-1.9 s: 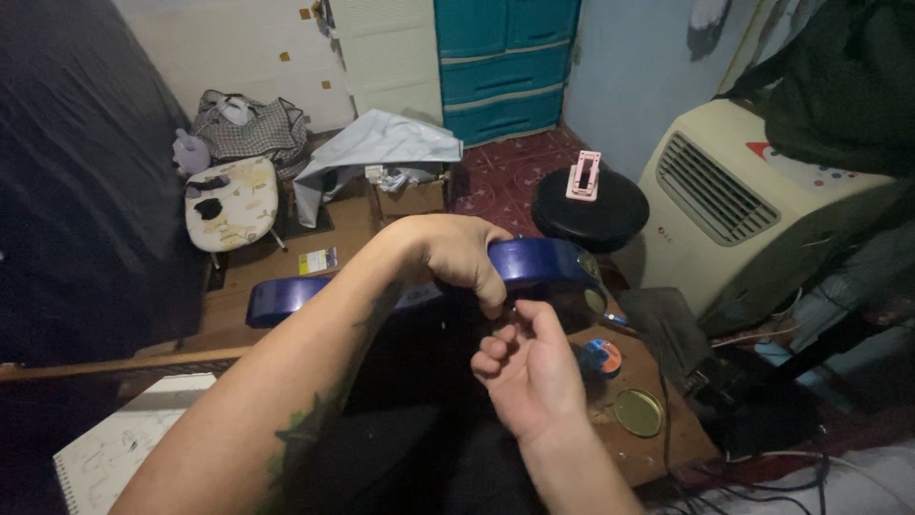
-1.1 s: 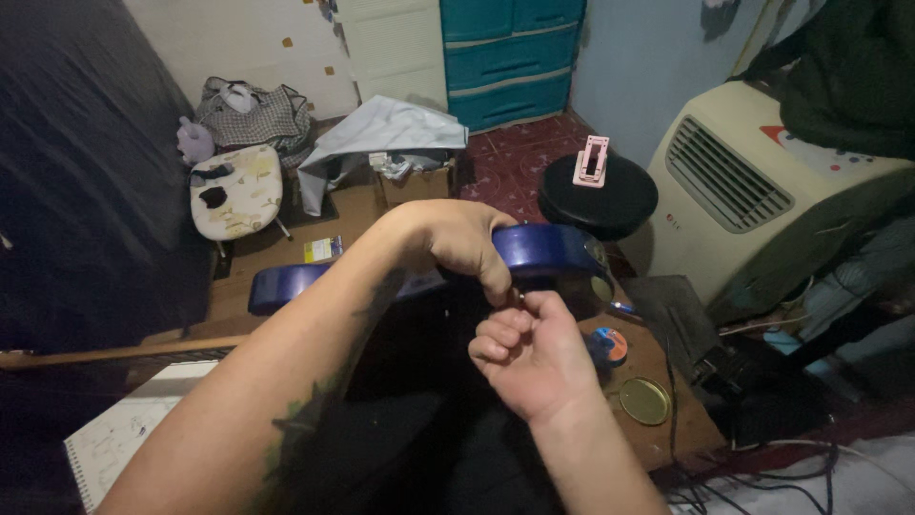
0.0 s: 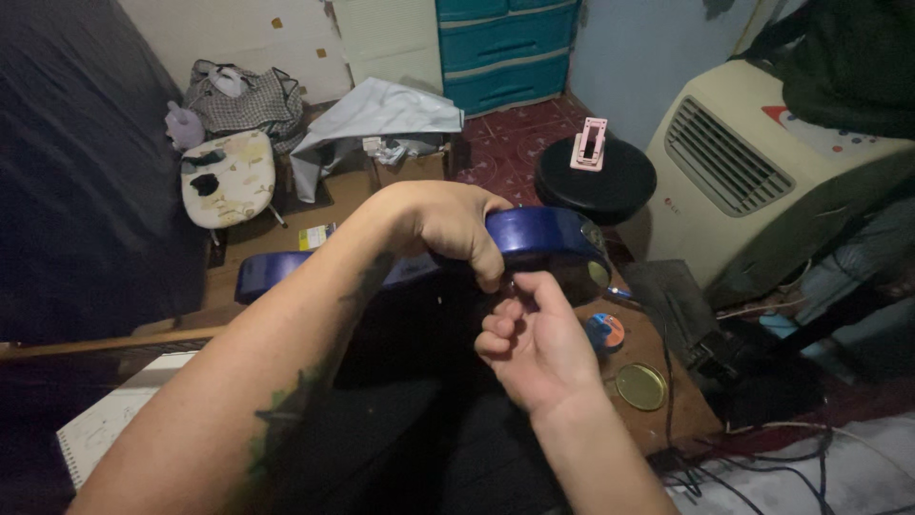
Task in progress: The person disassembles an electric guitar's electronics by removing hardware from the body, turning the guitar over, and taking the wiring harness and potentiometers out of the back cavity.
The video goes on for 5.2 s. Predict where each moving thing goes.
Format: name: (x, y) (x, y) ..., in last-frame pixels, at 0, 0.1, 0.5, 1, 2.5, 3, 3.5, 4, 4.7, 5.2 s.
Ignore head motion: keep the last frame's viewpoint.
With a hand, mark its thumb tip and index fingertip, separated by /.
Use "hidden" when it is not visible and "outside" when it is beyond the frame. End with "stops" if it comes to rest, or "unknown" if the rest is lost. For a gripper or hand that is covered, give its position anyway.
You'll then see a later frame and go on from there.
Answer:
blue electric guitar: (440, 275) (439, 276) (442, 277) (443, 280) (424, 276) (427, 283) (426, 364) (442, 404) (437, 420) (427, 422)
left hand: (492, 289)/(519, 262) (493, 292)/(520, 262) (493, 293)/(519, 264) (492, 297)/(521, 265) (421, 343)/(425, 345) (438, 305)/(455, 313) (329, 373)/(372, 375) (362, 454)/(403, 452) (375, 503)/(401, 500) (360, 514)/outside
right hand: (519, 273)/(516, 292) (519, 271)/(516, 290) (520, 276)/(534, 301) (520, 280)/(523, 300) (532, 288)/(547, 197) (534, 293)/(552, 205) (607, 402)/(582, 310) outside/(591, 487) outside (568, 495)/(557, 450)

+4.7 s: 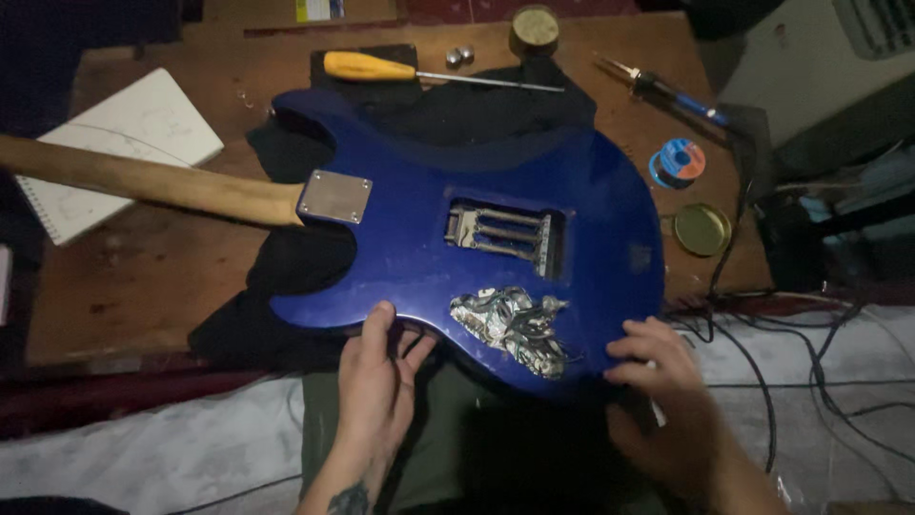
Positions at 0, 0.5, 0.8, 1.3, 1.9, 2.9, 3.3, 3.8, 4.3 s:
blue electric guitar: (457, 236) (445, 236) (442, 232) (435, 233) (433, 232) (459, 222) stops
guitar wiring harness: (512, 328) (512, 328) (512, 328) (478, 326) (478, 324) (517, 344) (515, 338) (506, 338) (501, 342)
left hand: (381, 306)/(409, 307) (365, 314)/(381, 325) (361, 315)/(384, 318) (355, 320)/(376, 316) (361, 337)/(393, 332) (504, 338)/(497, 317) (488, 339)/(484, 321) (484, 348)/(477, 321) (488, 357)/(476, 306)
right hand: (616, 409)/(606, 374) (599, 333)/(599, 287) (556, 334)/(539, 300) (532, 342)/(519, 320) (515, 322)/(497, 308) (511, 324)/(508, 312) (548, 321)/(528, 313) (530, 343)/(505, 328) (532, 349)/(506, 351)

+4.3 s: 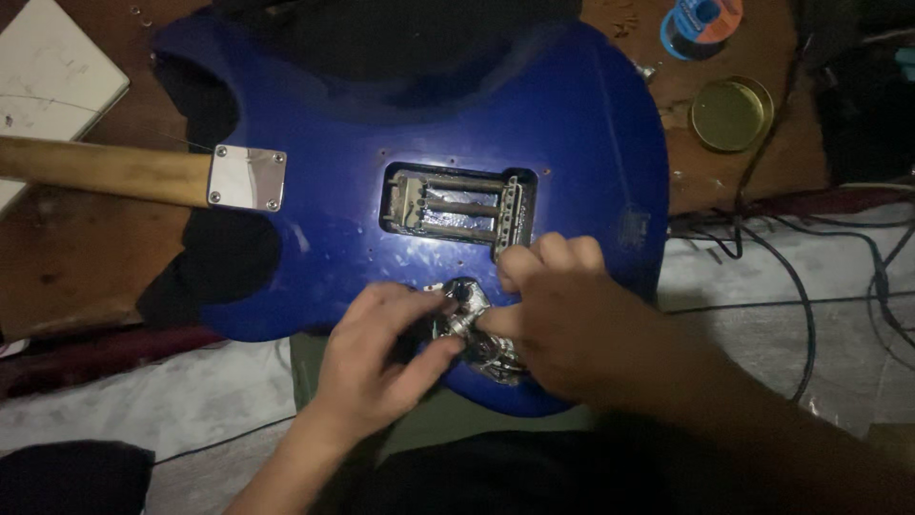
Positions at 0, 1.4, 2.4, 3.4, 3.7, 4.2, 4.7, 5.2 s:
left hand: (458, 346)/(438, 293) (456, 312)/(450, 294) (448, 335)/(452, 295) (450, 318)/(443, 294) (435, 319)/(446, 288) (441, 351)/(429, 331) (445, 346)/(434, 332) (439, 356)/(427, 341)
right hand: (512, 329)/(486, 330) (515, 372)/(482, 331) (497, 311)/(483, 294) (479, 306)/(472, 286) (483, 307)/(462, 282) (479, 301)/(462, 278) stops

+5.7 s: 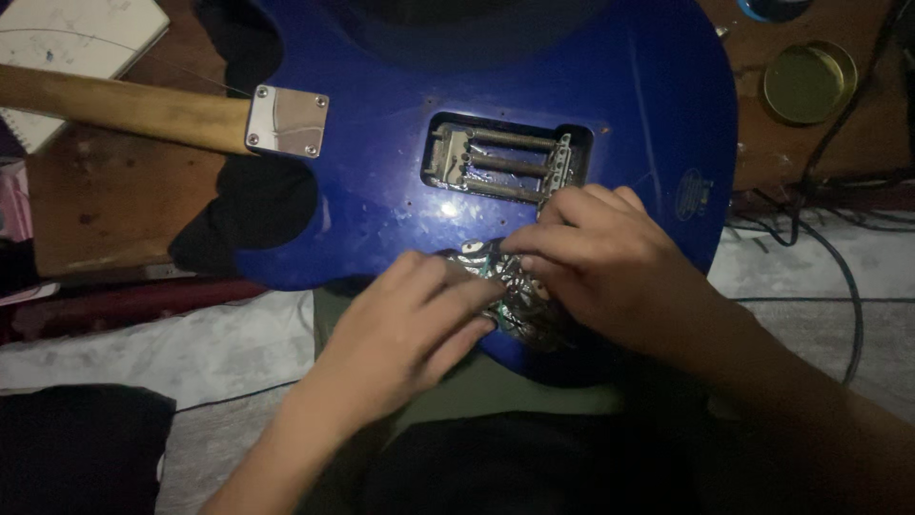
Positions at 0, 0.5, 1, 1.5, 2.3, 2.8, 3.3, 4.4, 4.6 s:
left hand: (486, 333)/(493, 293) (477, 351)/(480, 323) (480, 334)/(481, 289) (471, 323)/(466, 288) (440, 284)/(457, 259) (489, 300)/(517, 269) (464, 294)/(508, 255) (459, 293)/(493, 266) (453, 294)/(486, 263)
right hand: (529, 266)/(512, 247) (530, 266)/(518, 246) (524, 267)/(515, 249) (527, 262)/(516, 245) (527, 277)/(513, 246) (535, 280)/(532, 248) (555, 291)/(540, 266) (586, 327)/(591, 294) (575, 299)/(562, 259)

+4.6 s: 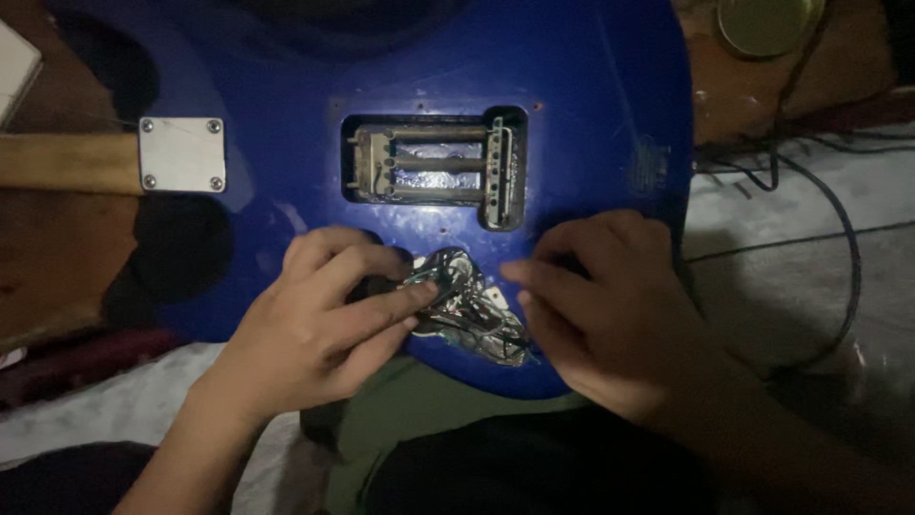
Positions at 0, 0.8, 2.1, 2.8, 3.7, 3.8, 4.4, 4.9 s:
guitar wiring harness: (460, 305) (448, 303) (443, 308) (445, 306) (449, 303) (448, 303) (443, 288) (458, 293)
left hand: (403, 326)/(432, 291) (399, 322)/(406, 294) (397, 313)/(427, 288) (399, 319)/(415, 298) (406, 304)/(421, 280) (407, 303)/(421, 277) (417, 276)/(427, 266) (420, 285)/(424, 270)
right hand: (528, 316)/(505, 278) (498, 317)/(486, 280) (488, 327)/(465, 291) (472, 331)/(465, 295) (483, 300)/(462, 266) (486, 305)/(464, 270) (486, 269)/(470, 248) (458, 268)/(453, 249)

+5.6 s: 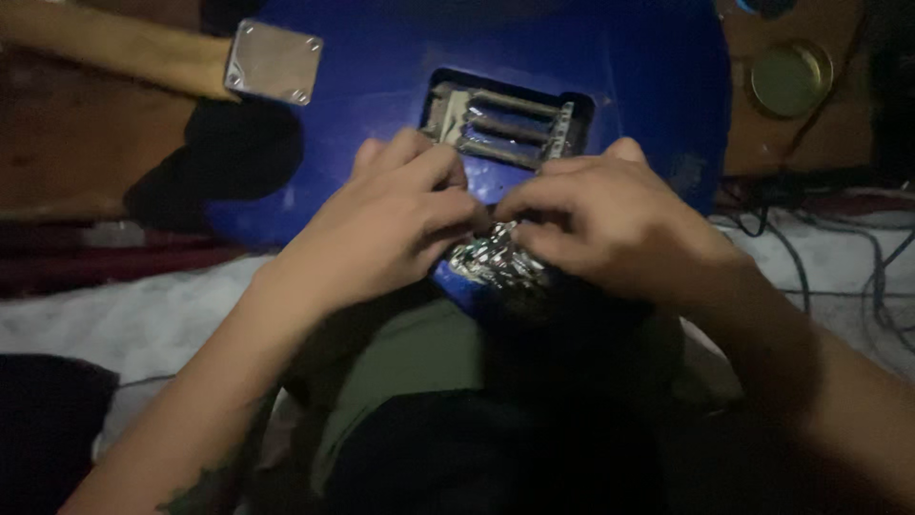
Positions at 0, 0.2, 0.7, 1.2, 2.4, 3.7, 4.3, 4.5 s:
blue electric guitar: (450, 114) (449, 114) (420, 117) (417, 125) (458, 79) stops
guitar wiring harness: (493, 257) (506, 254) (482, 237) (478, 235) (503, 233) (503, 234) (497, 238) (508, 235)
left hand: (462, 241)/(474, 226) (470, 240)/(487, 210) (464, 301)/(463, 286) (462, 304)/(457, 289) (475, 243)/(499, 225) (462, 250)/(508, 230) (455, 253)/(498, 228) (455, 254)/(501, 229)
right hand: (510, 248)/(496, 220) (540, 236)/(530, 207) (579, 297)/(535, 255) (553, 306)/(547, 268) (520, 196)/(515, 183) (535, 247)/(557, 227) (525, 257)/(541, 220) (536, 243)/(528, 212)

